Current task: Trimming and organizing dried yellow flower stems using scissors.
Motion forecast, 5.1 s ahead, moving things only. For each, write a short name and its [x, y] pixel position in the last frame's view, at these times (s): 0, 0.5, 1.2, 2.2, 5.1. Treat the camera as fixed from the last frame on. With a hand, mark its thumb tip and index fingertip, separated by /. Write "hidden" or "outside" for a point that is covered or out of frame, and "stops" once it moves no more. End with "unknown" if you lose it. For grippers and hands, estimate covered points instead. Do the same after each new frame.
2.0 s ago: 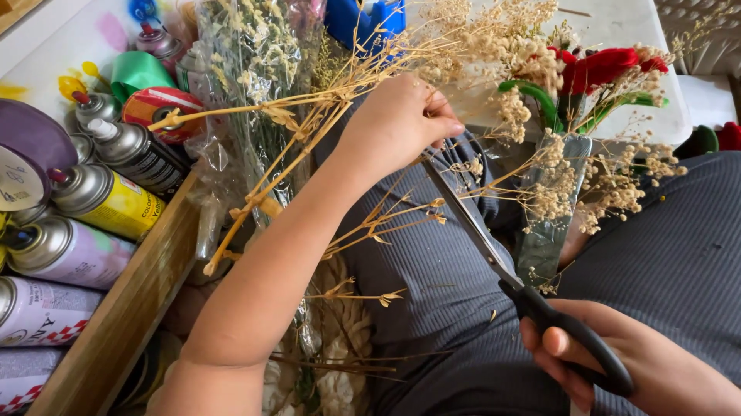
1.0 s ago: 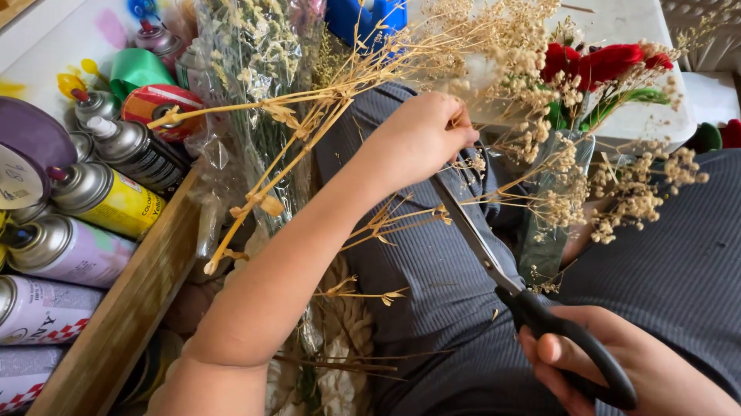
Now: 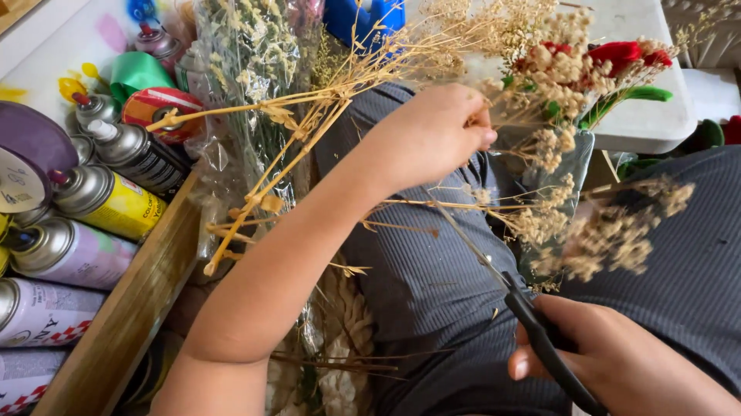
black-handled scissors: [507, 287] [511, 287] hidden [492, 309] hidden
dried branch with cream flower clusters: [498, 215] [498, 215] [498, 215] [498, 215] [533, 259]
dried cream flower sprig: [544, 92] [553, 94] [412, 159] [475, 214] hidden
left hand: [489, 133]/[477, 144] [497, 117]/[485, 138] [389, 247]/[363, 210] [415, 250]/[408, 244] [482, 244]/[479, 239]

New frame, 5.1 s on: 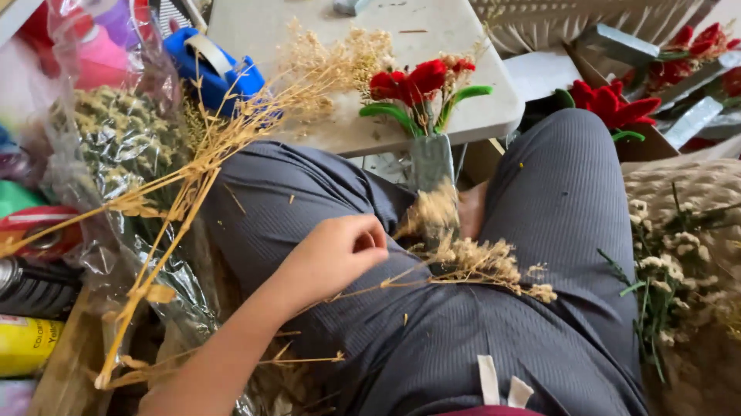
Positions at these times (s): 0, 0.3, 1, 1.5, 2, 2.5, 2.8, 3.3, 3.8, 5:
black-handled scissors: hidden hidden [475, 296] [473, 298] [464, 304] [455, 308] [458, 307] [489, 346] [423, 314] [525, 300]
dried branch with cream flower clusters: [434, 257] [388, 215] [360, 218] [354, 224] [378, 256] [395, 265] [394, 267] [377, 272] [370, 266] [369, 264]
small dried cream flower sprig: hidden hidden [327, 145] [334, 153] [369, 185] [401, 236] [396, 229] [377, 209] [361, 203] [290, 164]
left hand: [381, 260]/[378, 256] [347, 222]/[342, 216] [317, 203]/[312, 176] [328, 214]/[312, 211] [367, 242]/[353, 192] [379, 271]/[376, 266] [379, 267]/[376, 266] [365, 248]/[361, 247] [350, 244]/[349, 243] [291, 197]/[305, 211]

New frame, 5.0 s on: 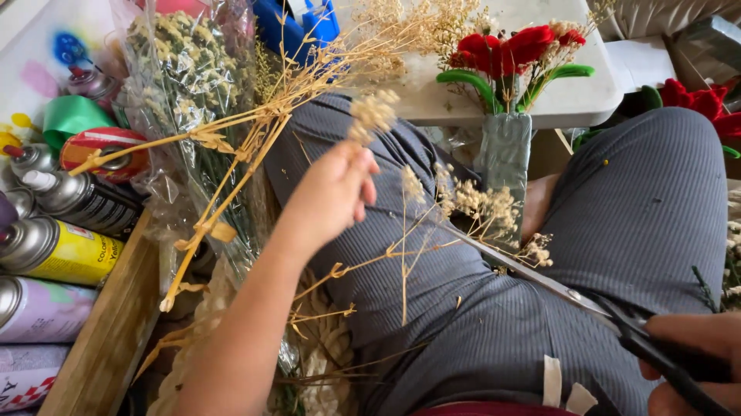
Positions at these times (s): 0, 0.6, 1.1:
black-handled scissors: [585, 303] [509, 215] [522, 209]
small dried cream flower sprig: [370, 119] [430, 196] [384, 137]
left hand: [367, 154]/[375, 171] [408, 220]/[395, 231] [383, 169]/[398, 185]
right hand: [648, 412]/[658, 387] [501, 288]/[513, 275] [513, 279]/[531, 274]

